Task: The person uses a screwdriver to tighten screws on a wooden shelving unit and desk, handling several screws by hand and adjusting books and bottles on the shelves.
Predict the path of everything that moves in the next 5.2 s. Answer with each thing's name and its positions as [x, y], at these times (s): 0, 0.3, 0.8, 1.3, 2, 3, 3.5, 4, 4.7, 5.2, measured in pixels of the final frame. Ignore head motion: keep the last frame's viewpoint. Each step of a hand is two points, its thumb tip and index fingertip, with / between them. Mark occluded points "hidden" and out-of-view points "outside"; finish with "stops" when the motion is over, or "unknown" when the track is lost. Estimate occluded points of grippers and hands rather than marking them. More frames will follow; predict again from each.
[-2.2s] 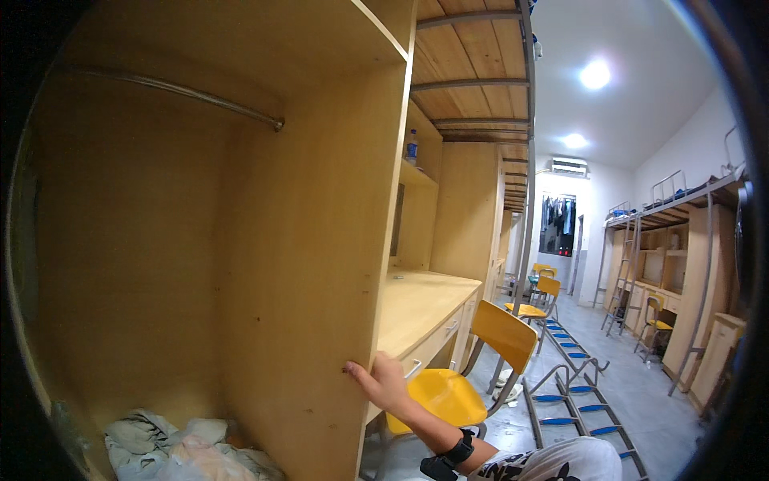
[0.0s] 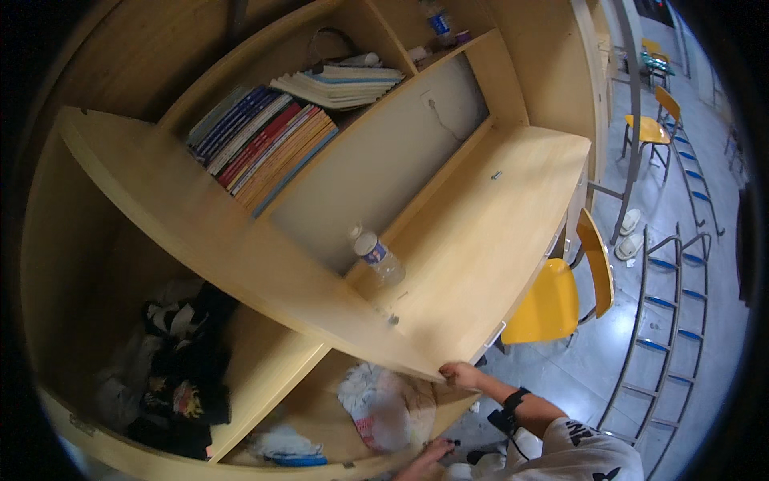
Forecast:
green-handled screwdriver: [453, 443] [457, 412] [543, 262] hidden [581, 143] [465, 184] [446, 98] [439, 87] [436, 91] [422, 96]
long metal screw: hidden hidden hidden hidden hidden hidden [422, 49] [422, 49] [420, 52] [406, 56]
left hand: [453, 446]/[454, 444] [457, 428]/[459, 422] [496, 338]/[499, 332] [501, 296]/[504, 295] [485, 254]/[490, 253] [418, 62]/[418, 53] [408, 56]/[411, 46] stops
right hand: [448, 380]/[442, 370] [502, 403]/[498, 406] [537, 292]/[535, 297] unknown

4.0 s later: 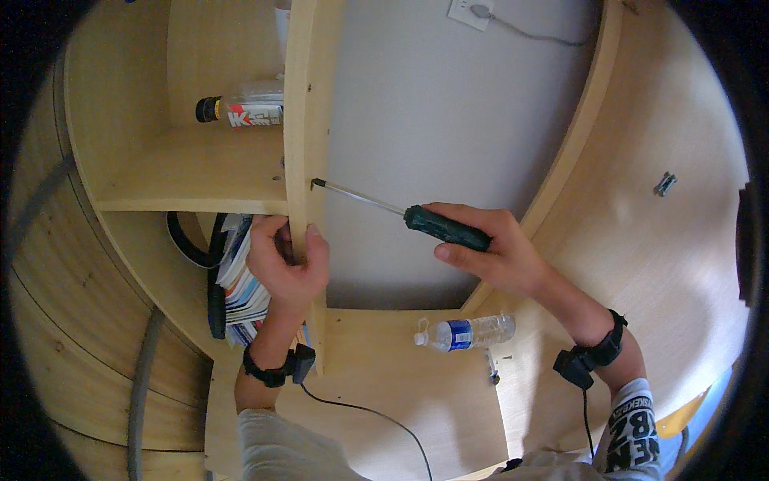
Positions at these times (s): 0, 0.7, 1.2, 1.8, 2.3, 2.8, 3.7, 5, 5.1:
green-handled screwdriver: [406, 215] [415, 214] [409, 218] [416, 214] [421, 223] [424, 187] [421, 197] stops
right hand: [443, 250]/[430, 208] [450, 238]/[434, 201] [436, 225]/[427, 216] [438, 206]/[442, 195] [436, 212]/[439, 239] [492, 147]/[473, 182] [473, 179]/[460, 178] [475, 191]/[461, 181] [473, 198]/[463, 181]

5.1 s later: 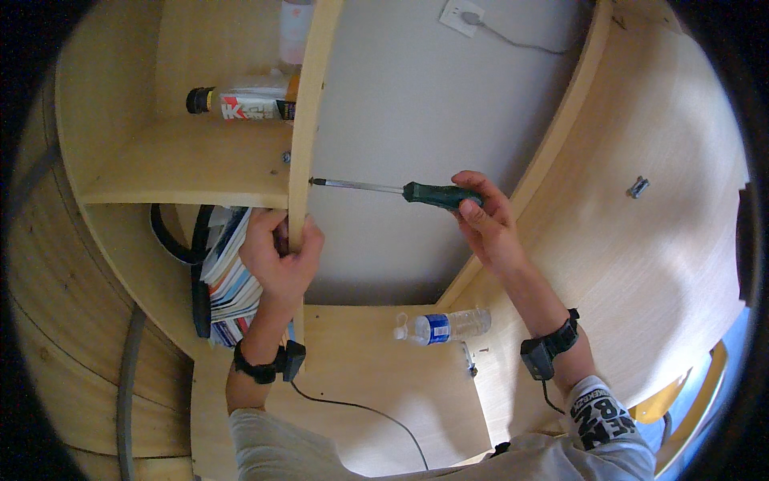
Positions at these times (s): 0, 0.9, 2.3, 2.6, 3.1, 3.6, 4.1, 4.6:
green-handled screwdriver: [402, 191] [431, 175] [648, 262] [650, 262] [465, 221] [407, 217] stops
long metal screw: [310, 182] [327, 179] hidden hidden [288, 197] [288, 197] [298, 190] [303, 183]
left hand: [308, 217]/[287, 211] [311, 216]/[289, 200] [616, 310]/[610, 284] [635, 283]/[632, 271] [377, 212]/[385, 194] [308, 206]/[302, 183] [307, 204]/[299, 181] [301, 200]/[297, 181]
right hand: [459, 197]/[449, 181] [473, 180]/[463, 167] [678, 304]/[684, 287] [665, 259]/[667, 234] [500, 236]/[499, 222] [449, 234]/[447, 225] [452, 234]/[451, 231] [466, 200]/[455, 243]

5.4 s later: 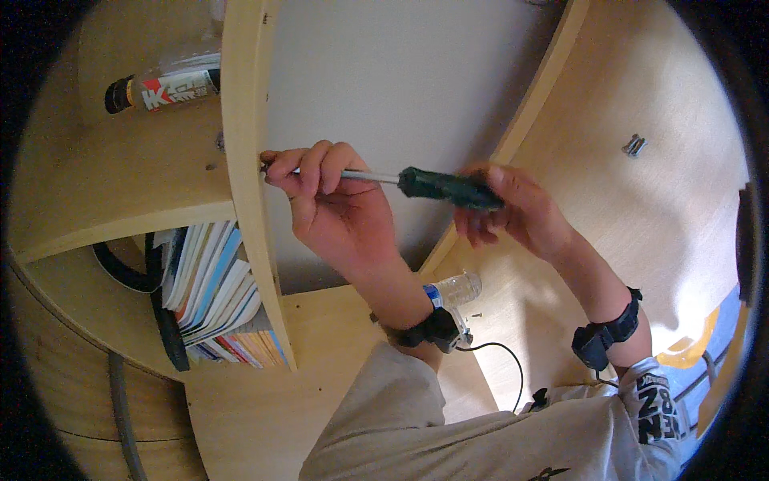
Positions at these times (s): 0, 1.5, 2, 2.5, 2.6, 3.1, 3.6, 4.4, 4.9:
green-handled screwdriver: [395, 180] [388, 171] [392, 169] [394, 167] [393, 169] [400, 168] [434, 176] [487, 185] [485, 184]
long metal screw: [263, 167] [267, 166] [268, 165] [271, 164] [265, 168] [276, 165] [305, 162] hidden hidden
left hand: [268, 180]/[251, 159] [431, 173]/[404, 140] [443, 171]/[396, 146] [440, 169]/[391, 138] [434, 177]/[386, 137] [281, 178]/[288, 157] [334, 177]/[344, 161] [495, 269]/[489, 276] [506, 274]/[503, 280]
right hand: [480, 168]/[472, 172] [472, 177]/[476, 167] [467, 184]/[473, 161] [490, 162]/[473, 170] [505, 177]/[485, 188] [469, 177]/[471, 161] [489, 166]/[480, 166] [528, 187]/[521, 185] [523, 185]/[516, 185]

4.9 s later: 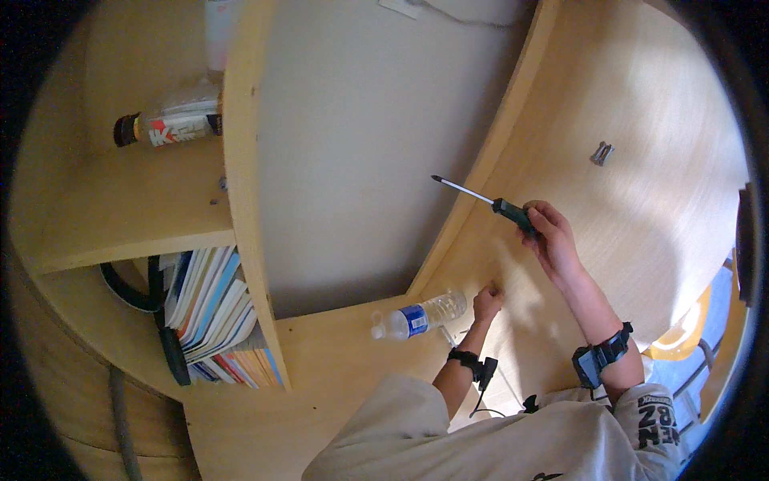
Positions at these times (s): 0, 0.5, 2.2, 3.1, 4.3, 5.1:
green-handled screwdriver: [493, 203] [373, 136] [369, 147] [331, 164] [335, 142] [322, 146]
left hand: [503, 287]/[499, 293] [414, 228]/[416, 225] [272, 139]/[267, 126] [253, 154]/[252, 145] [331, 126]/[323, 117] [348, 142]/[329, 127]
right hand: [532, 208]/[524, 206] [430, 136]/[421, 134] [383, 147]/[374, 148] [380, 154]/[374, 190] [380, 154]/[384, 143] [381, 134]/[380, 169]

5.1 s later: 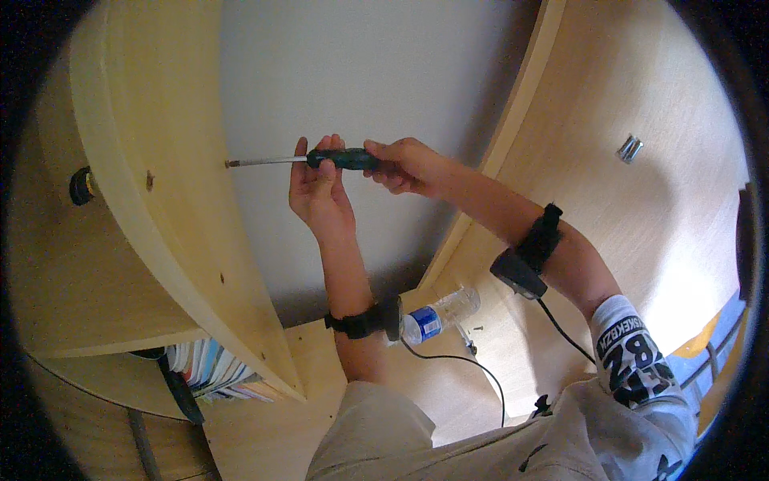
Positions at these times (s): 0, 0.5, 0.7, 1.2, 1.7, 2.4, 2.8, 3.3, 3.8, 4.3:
left hand: [330, 154]/[310, 139] [334, 145]/[329, 148] [332, 150]/[328, 145] [344, 164]/[339, 142] [328, 158]/[330, 145] [321, 154]/[325, 147] [320, 173]/[324, 141] [326, 160]/[328, 146] [331, 158]/[316, 143] [236, 157]/[241, 147]
right hand: [366, 139]/[369, 175] [367, 162]/[376, 149] [378, 147]/[386, 148] [362, 168]/[365, 165] [376, 137]/[375, 167] [370, 166]/[374, 147] [364, 157]/[361, 161] [375, 159]/[373, 162] [373, 157]/[368, 150] [377, 166]/[357, 140]

